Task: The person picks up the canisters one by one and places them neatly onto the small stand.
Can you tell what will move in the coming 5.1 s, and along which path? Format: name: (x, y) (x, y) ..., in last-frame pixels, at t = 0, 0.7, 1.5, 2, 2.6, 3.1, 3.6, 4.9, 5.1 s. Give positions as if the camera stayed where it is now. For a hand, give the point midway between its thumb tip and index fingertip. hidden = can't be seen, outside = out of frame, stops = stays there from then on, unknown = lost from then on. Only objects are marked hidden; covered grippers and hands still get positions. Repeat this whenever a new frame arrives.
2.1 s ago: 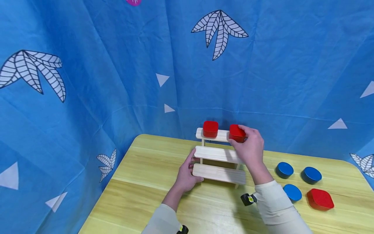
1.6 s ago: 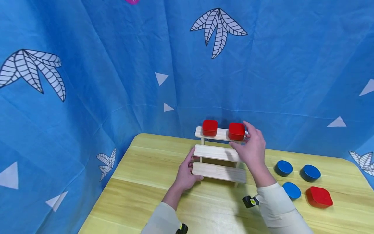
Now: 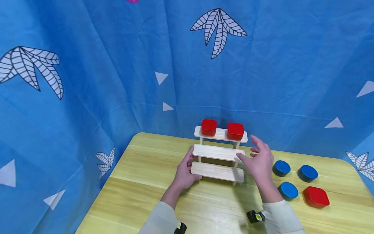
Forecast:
right hand: (245, 144) (249, 148) (254, 152) (260, 155) (270, 162) (276, 165) (280, 169) (286, 179) (285, 181)

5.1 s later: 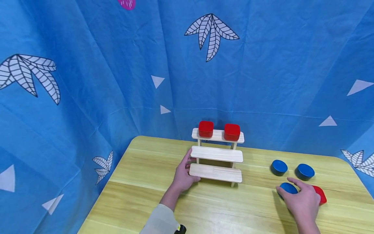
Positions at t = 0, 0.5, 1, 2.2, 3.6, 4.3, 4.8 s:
round blue canister: (287, 190) (286, 190) (283, 189) (282, 189) (277, 183) (271, 178) (266, 175)
right hand: (283, 181) (280, 183) (278, 185) (278, 184) (274, 178) (268, 174) (263, 171)

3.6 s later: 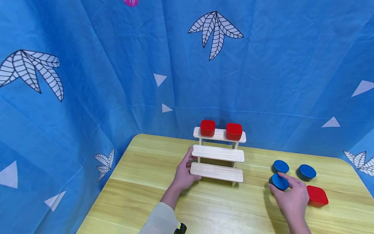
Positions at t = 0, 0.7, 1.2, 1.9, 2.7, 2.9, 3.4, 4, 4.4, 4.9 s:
round blue canister: (279, 183) (272, 178) (268, 175) (262, 171) (255, 167) (253, 166) (249, 165) (244, 164) (241, 162) (237, 159)
right hand: (276, 178) (269, 174) (264, 171) (258, 167) (252, 164) (250, 163) (245, 162) (241, 160) (238, 159) (234, 158)

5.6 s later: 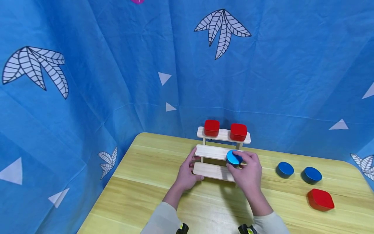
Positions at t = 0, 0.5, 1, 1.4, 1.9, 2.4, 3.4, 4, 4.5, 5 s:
round blue canister: (234, 159) (230, 157) (226, 155) (223, 154) (219, 153) (214, 152) (211, 150) stops
right hand: (231, 157) (227, 156) (223, 154) (220, 153) (216, 152) (212, 150) (208, 148) (208, 148) (211, 150) (217, 151)

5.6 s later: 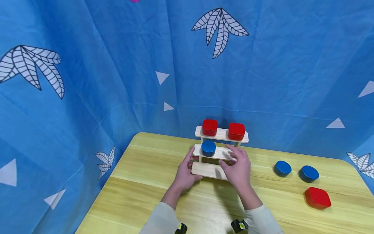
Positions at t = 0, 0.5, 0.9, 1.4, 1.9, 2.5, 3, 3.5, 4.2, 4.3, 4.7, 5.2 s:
right hand: (223, 152) (229, 153) (235, 153) (239, 153) (244, 154) (256, 156) (266, 159) (276, 161) (280, 162) (281, 162) stops

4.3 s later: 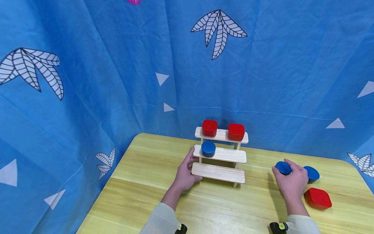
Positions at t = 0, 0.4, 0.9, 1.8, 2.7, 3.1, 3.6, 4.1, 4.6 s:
round blue canister: (283, 169) (282, 169) (282, 168) (281, 168) (276, 167) (273, 165) (269, 162) (264, 160) (261, 158)
right hand: (281, 163) (280, 164) (279, 165) (279, 165) (274, 164) (271, 161) (266, 159) (262, 157) (259, 155)

